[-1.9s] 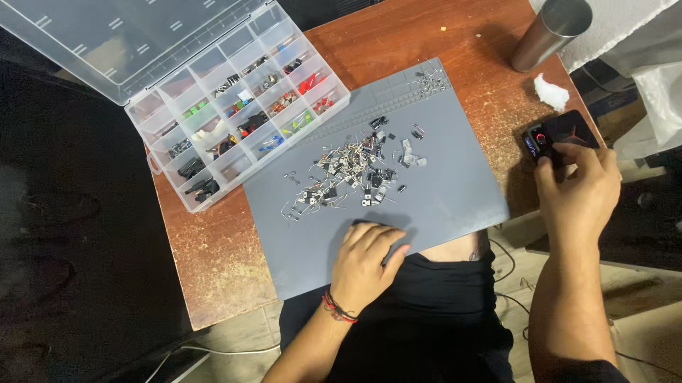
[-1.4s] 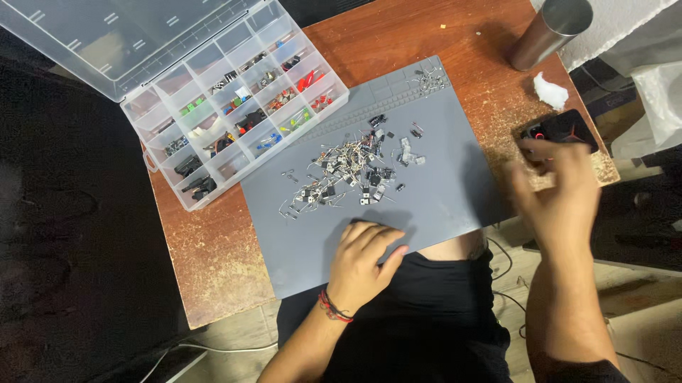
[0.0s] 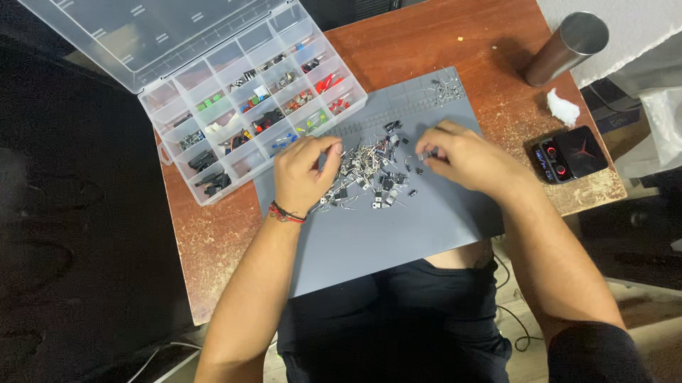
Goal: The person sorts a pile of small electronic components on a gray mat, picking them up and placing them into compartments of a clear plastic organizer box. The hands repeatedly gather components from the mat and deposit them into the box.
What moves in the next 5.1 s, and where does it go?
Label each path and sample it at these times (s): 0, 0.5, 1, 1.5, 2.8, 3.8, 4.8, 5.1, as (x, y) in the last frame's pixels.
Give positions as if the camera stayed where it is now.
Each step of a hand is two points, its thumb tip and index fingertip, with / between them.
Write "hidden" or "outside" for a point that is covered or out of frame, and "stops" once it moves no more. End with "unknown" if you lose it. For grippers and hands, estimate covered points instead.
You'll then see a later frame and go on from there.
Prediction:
bunch of small gray insulator pads: (422, 153) (414, 142) (413, 141) (410, 139) hidden (382, 114) stops
right hand: (426, 165)/(421, 152) (425, 156)/(413, 131) (418, 150)/(404, 124) (411, 147)/(407, 128) (412, 124)/(414, 121) (393, 111)/(384, 97) (399, 133)/(394, 125) (398, 118)/(392, 108)

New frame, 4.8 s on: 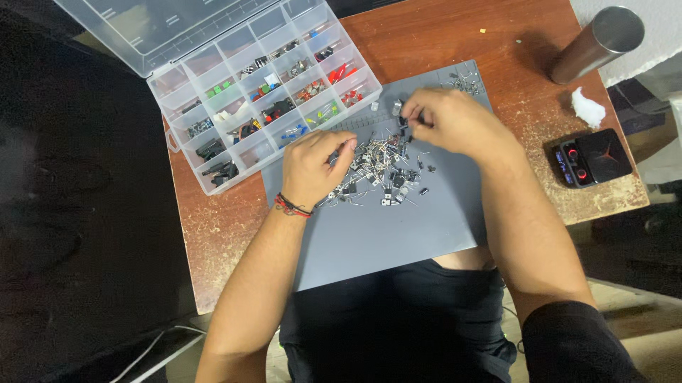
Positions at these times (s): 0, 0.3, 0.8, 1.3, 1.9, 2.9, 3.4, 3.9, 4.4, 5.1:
left hand: (351, 140)/(354, 140) (352, 139)/(355, 140) (352, 140)/(355, 141) (354, 140)/(357, 141) (355, 141)/(357, 141) (355, 141)/(357, 140) (354, 141)/(357, 141) (353, 141)/(357, 143) (355, 142)/(357, 141) (373, 176)/(385, 154)
right hand: (415, 128)/(409, 119) (415, 112)/(409, 101) (407, 111)/(397, 99) (394, 114)/(389, 104) (382, 120)/(382, 112) (386, 114)/(386, 111) (404, 107)/(387, 99) (406, 111)/(395, 104) (401, 126)/(398, 121) (391, 140)/(387, 138)

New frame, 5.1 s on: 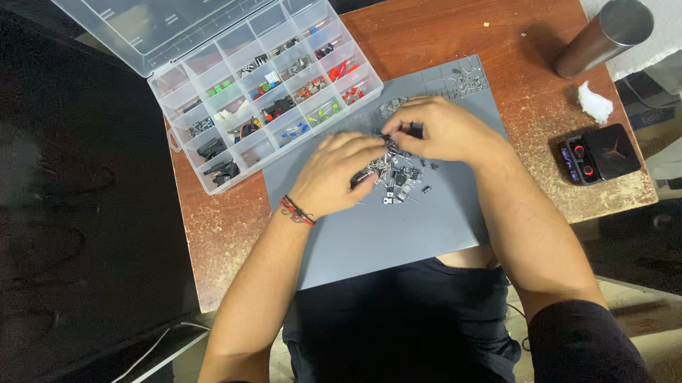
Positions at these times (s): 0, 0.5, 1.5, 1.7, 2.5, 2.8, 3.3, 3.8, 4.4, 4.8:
single small gray insulator pad: hidden hidden hidden (411, 191) (413, 165) (378, 134) (410, 98) hidden hidden hidden
left hand: (374, 174)/(386, 152) (367, 167)/(364, 166) (408, 205)/(401, 184) (412, 199)/(402, 188) (399, 169)/(408, 163) (371, 143)/(371, 132) (364, 140)/(364, 121) (378, 162)/(379, 122) (362, 154)/(371, 123) (351, 147)/(365, 133)
right hand: (392, 138)/(389, 136) (394, 142)/(393, 138) (399, 104)/(398, 101) (402, 101)/(401, 100) (403, 102)/(402, 102) (379, 139)/(377, 125) (410, 102)/(413, 93) (411, 109)/(405, 99) (388, 123)/(393, 119) (381, 126)/(393, 124)

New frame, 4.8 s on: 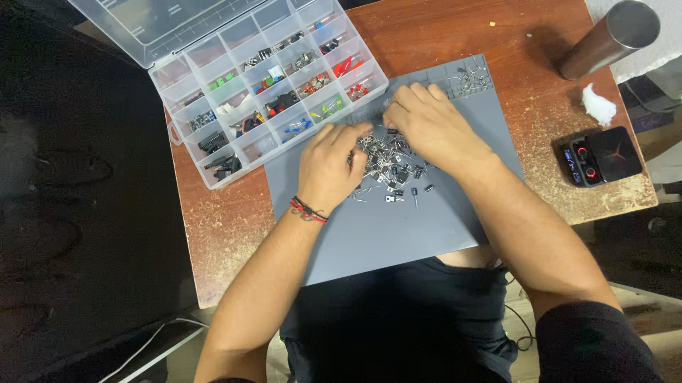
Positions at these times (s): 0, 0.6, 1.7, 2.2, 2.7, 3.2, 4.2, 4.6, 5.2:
left hand: (355, 143)/(370, 129) (316, 141)/(330, 130) (280, 134)/(302, 139) (307, 137)/(314, 152) (357, 181)/(357, 179) (369, 173)/(378, 156) (363, 151)/(365, 150) (363, 150)/(366, 151) (360, 142)/(361, 137)
right hand: (386, 123)/(397, 122) (355, 155)/(358, 148) (331, 206)/(327, 188) (366, 130)/(366, 122) (403, 86)/(396, 81) (407, 83)/(400, 80) (417, 112)/(419, 105) (417, 114)/(423, 105) (420, 114)/(418, 99)

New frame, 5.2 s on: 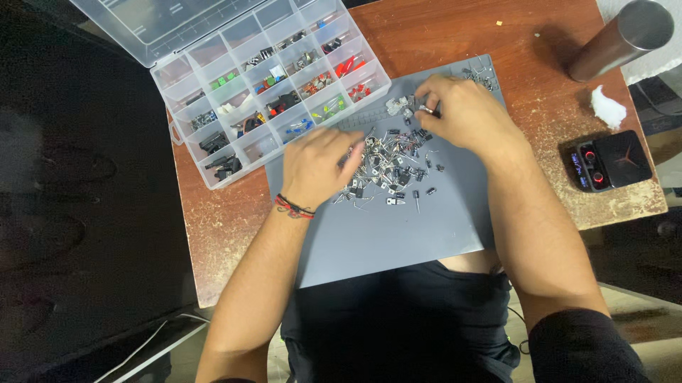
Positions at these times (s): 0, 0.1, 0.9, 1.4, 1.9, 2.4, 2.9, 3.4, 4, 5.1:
left hand: (362, 144)/(363, 139) (352, 134)/(345, 121) (185, 77)/(149, 59) (127, 45)/(138, 40) (130, 51)/(139, 45) (129, 51)/(138, 47) (129, 52)/(138, 48) (131, 56)/(140, 50) (131, 55)/(139, 51) (196, 57)/(138, 29)
right hand: (424, 116)/(422, 100) (424, 114)/(422, 105) (418, 115)/(422, 107) (416, 117)/(420, 109) (416, 118)/(420, 109) (415, 118)/(420, 110) (416, 119)/(420, 109) (405, 111)/(402, 85) (381, 95)/(391, 94) (388, 118)/(393, 60)

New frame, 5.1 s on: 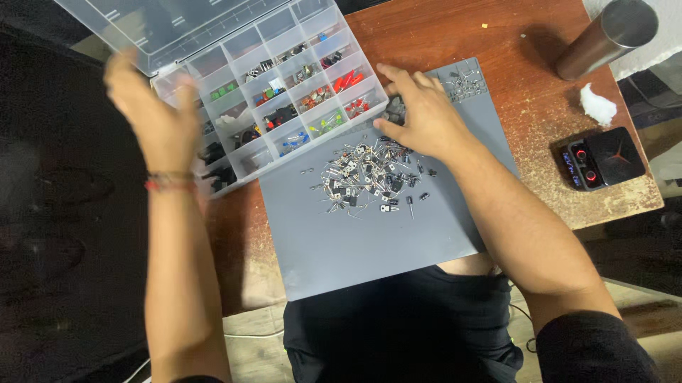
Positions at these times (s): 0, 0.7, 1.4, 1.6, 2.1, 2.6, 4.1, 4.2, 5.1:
bunch of small gray insulator pads: (394, 110) (388, 115) (392, 115) (399, 118) (403, 114) (407, 111) (401, 115) (403, 125) (394, 126)
left hand: (185, 76)/(126, 52) (321, 142)/(316, 138) (318, 140)/(318, 134) (320, 143)/(319, 138) (322, 144)/(321, 140) (314, 144)/(321, 142) (349, 192)/(338, 190) (350, 192)/(336, 192) (345, 184)/(317, 195)
right hand: (378, 125)/(381, 68) (374, 123)/(384, 63) (385, 119)/(386, 62) (395, 130)/(384, 77) (396, 130)/(388, 86) (399, 133)/(388, 89) (401, 106)/(398, 100) (402, 98)/(399, 93) (340, 9)/(334, 2)

